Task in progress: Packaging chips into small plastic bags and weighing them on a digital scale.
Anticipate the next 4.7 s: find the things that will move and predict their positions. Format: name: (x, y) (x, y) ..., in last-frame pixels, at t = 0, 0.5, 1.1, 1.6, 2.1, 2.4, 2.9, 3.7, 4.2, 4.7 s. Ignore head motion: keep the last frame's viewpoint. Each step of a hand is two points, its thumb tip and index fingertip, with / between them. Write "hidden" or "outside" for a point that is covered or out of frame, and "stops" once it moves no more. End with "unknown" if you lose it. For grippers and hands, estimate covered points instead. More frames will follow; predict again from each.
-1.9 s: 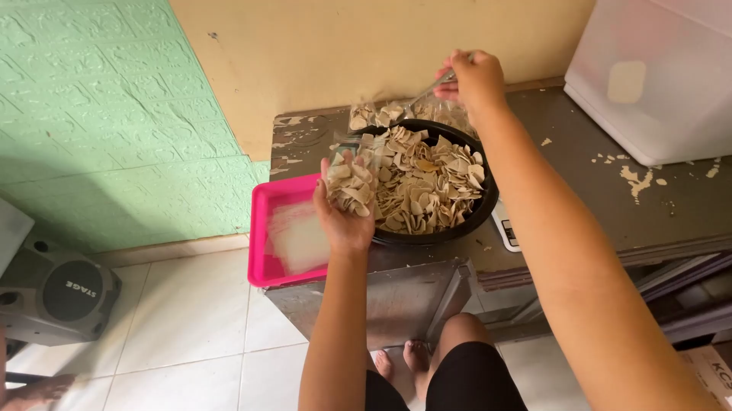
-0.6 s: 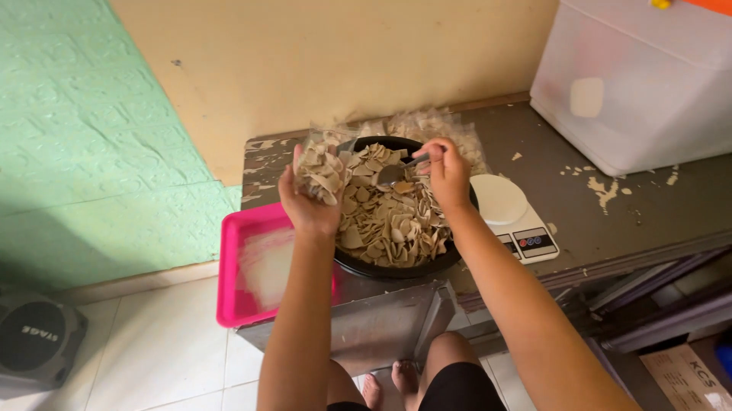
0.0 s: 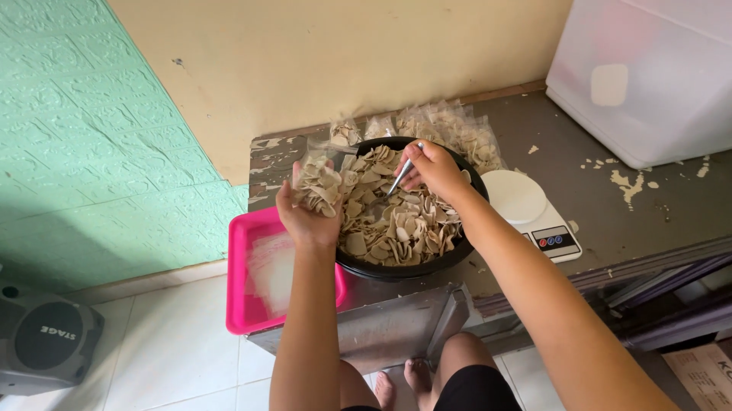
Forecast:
metal spoon: (395, 185) (386, 211) (389, 214) (390, 213) (388, 209) (388, 207) (387, 206) (388, 211) (390, 211) (392, 197)
right hand: (410, 145)/(403, 160) (392, 168)/(391, 180) (388, 173)/(388, 184) (390, 173)/(389, 182) (390, 173)/(387, 182) (390, 171)/(388, 180) (389, 173)/(386, 180) (390, 175)/(388, 183) (395, 172)/(392, 180) (407, 156)/(402, 162)

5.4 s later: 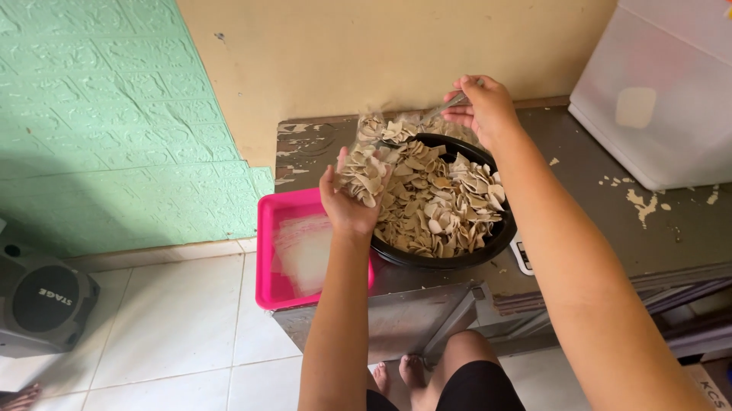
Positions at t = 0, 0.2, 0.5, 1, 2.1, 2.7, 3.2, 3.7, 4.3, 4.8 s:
metal spoon: (432, 113) (417, 122) (404, 124) (456, 92) (449, 205) (433, 209) (459, 206) (469, 189) (646, 217) (601, 238)
small clear plastic bag of chips: (366, 171) (367, 169) (367, 171) (366, 169) (363, 174) (357, 167) (375, 156) (403, 142) (587, 156) (543, 201)
left hand: (333, 167)/(344, 148) (333, 167)/(346, 147) (332, 168)/(346, 148) (329, 171)/(338, 147) (326, 174)/(335, 148) (318, 177)/(328, 150) (355, 165)/(342, 146) (352, 166)/(346, 146) (344, 167)/(347, 150) (342, 166)/(348, 152)
right hand: (463, 79)/(455, 86) (442, 87)/(435, 93) (422, 85)/(418, 92) (512, 64)/(494, 64) (384, 138)/(390, 149) (383, 149)/(381, 147) (391, 146)/(392, 144) (425, 121)/(421, 123) (612, 142)/(615, 144) (560, 184)/(557, 185)

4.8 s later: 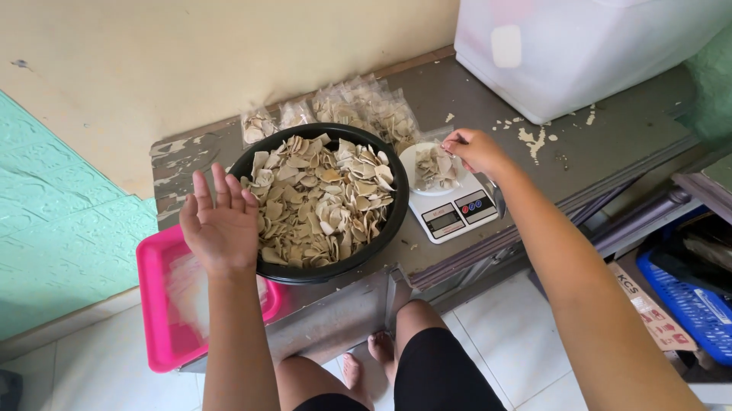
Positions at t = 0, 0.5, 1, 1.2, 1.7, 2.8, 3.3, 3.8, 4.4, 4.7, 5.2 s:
metal spoon: (495, 190) (505, 198) (532, 196) (530, 195) (502, 193) (490, 178) (444, 117) hidden hidden hidden hidden
small clear plastic bag of chips: (437, 167) (436, 166) (437, 168) (437, 168) (437, 168) (436, 154) (379, 92) (238, 116) (252, 129) stops
left hand: (190, 198)/(198, 177) (189, 199)/(201, 177) (187, 202)/(199, 180) (186, 202)/(199, 179) (186, 201)/(197, 178) (196, 203)/(204, 183) (204, 194)/(231, 176) (257, 205)/(282, 191) (251, 210)/(269, 196) (245, 208)/(270, 197) (258, 204)/(277, 193)
right hand: (448, 145)/(446, 147) (454, 145)/(454, 145) (489, 140)/(487, 139) (485, 141)/(484, 141) (464, 145)/(468, 149) (448, 139)/(449, 138) (385, 75)/(384, 75) (237, 97)/(239, 93) (257, 113)/(255, 116) (253, 115)/(252, 116) (238, 71)/(243, 74)

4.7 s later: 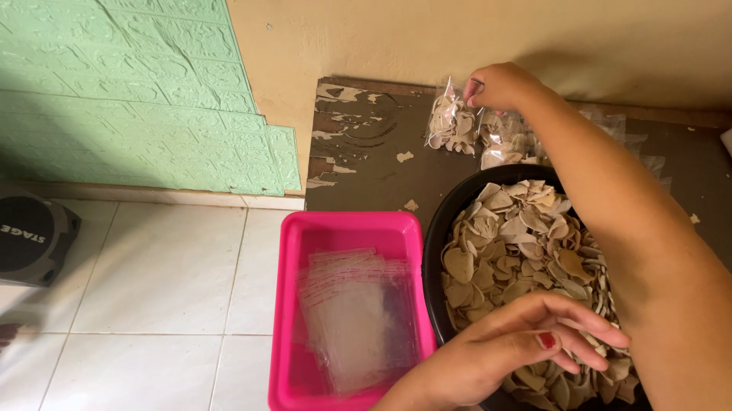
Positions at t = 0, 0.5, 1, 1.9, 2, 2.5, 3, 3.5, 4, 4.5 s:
metal spoon: hidden hidden outside (712, 380) (708, 378) (650, 384) outside outside outside outside
small clear plastic bag: hidden hidden hidden (369, 324) (371, 327) outside (609, 301) (592, 290) (618, 344) (632, 350)
left hand: (558, 335)/(594, 332) (556, 321)/(594, 320) (412, 319)/(428, 286) (349, 324)/(336, 302) (349, 325)/(337, 307) outside (601, 336)/(585, 300) (586, 316)/(551, 257) (592, 355)/(643, 333) (609, 364)/(612, 358)
right hand: (469, 104)/(465, 104) (523, 54)/(519, 59) outside outside outside outside/(709, 311) (638, 329)/(645, 337) (618, 332)/(631, 333) (634, 363)/(635, 354) outside

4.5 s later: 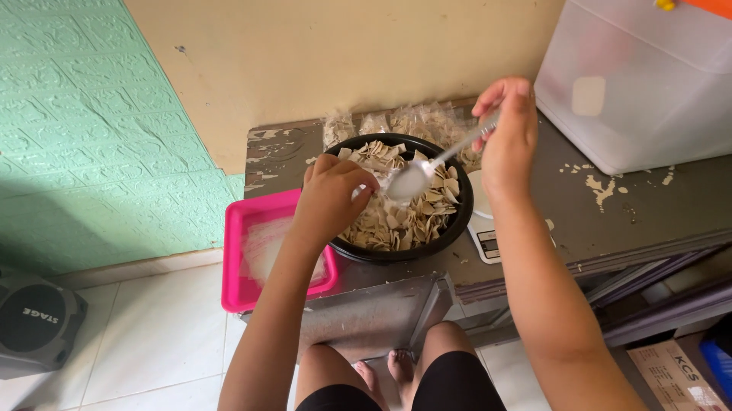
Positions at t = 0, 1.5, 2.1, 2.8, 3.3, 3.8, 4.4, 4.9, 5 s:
metal spoon: (444, 156) (395, 181) (365, 154) (377, 167) (366, 160) (373, 172) (372, 172) (387, 160) (391, 158)
small clear plastic bag: (387, 186) (367, 190) (352, 174) (354, 183) (352, 185) (357, 186) (358, 187) (357, 180) (358, 179)
left hand: (369, 192)/(371, 189) (339, 164)/(350, 159) (318, 157)/(330, 144) (316, 172)/(322, 161) (321, 172)/(325, 157) (318, 169)/(334, 156) (318, 168)/(340, 158) (311, 172)/(333, 158) (312, 171)/(333, 158)
right hand: (527, 89)/(487, 102) (440, 141)/(418, 159) (412, 109)/(392, 130) (425, 115)/(396, 137) (412, 117)/(392, 129) (412, 117)/(392, 130) (410, 120)/(388, 125) (440, 114)/(415, 124) (444, 114)/(419, 126)

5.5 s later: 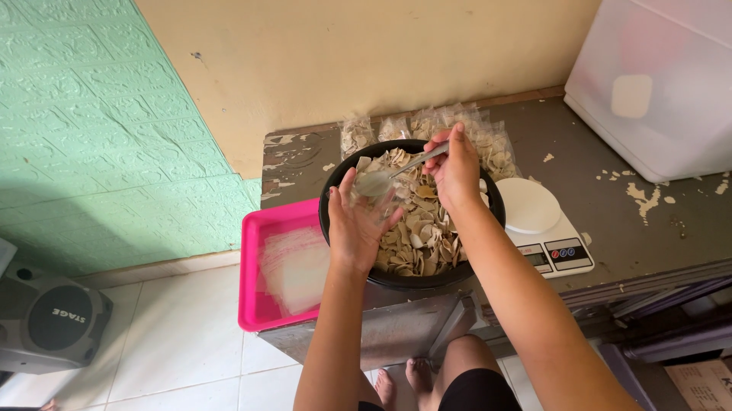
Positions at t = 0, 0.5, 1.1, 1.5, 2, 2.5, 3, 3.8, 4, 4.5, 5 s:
metal spoon: (403, 169) (435, 155) (417, 170) (398, 193) (394, 180) (439, 181) (428, 195) (421, 196) (426, 184) (421, 130) (378, 157)
small clear plastic bag: (373, 195) (372, 195) (349, 193) (344, 190) (344, 193) (347, 194) (346, 197) (349, 192) (351, 192) stops
left hand: (330, 187)/(353, 170) (323, 189)/(346, 169) (302, 202)/(322, 175) (296, 203)/(312, 179) (298, 203)/(315, 179) (299, 201)/(318, 178) (298, 198)/(319, 176) (300, 198)/(322, 176) (303, 196)/(323, 175) (310, 193)/(333, 174) (307, 196)/(333, 174)
right hand: (464, 123)/(438, 139) (516, 131)/(481, 135) (453, 127)/(434, 141) (426, 148)/(408, 164) (413, 141)/(399, 156) (467, 136)/(448, 156) (430, 138)/(421, 165) (435, 143)/(427, 164) (454, 132)/(440, 150) (453, 77)/(438, 99) (388, 96)/(381, 119)

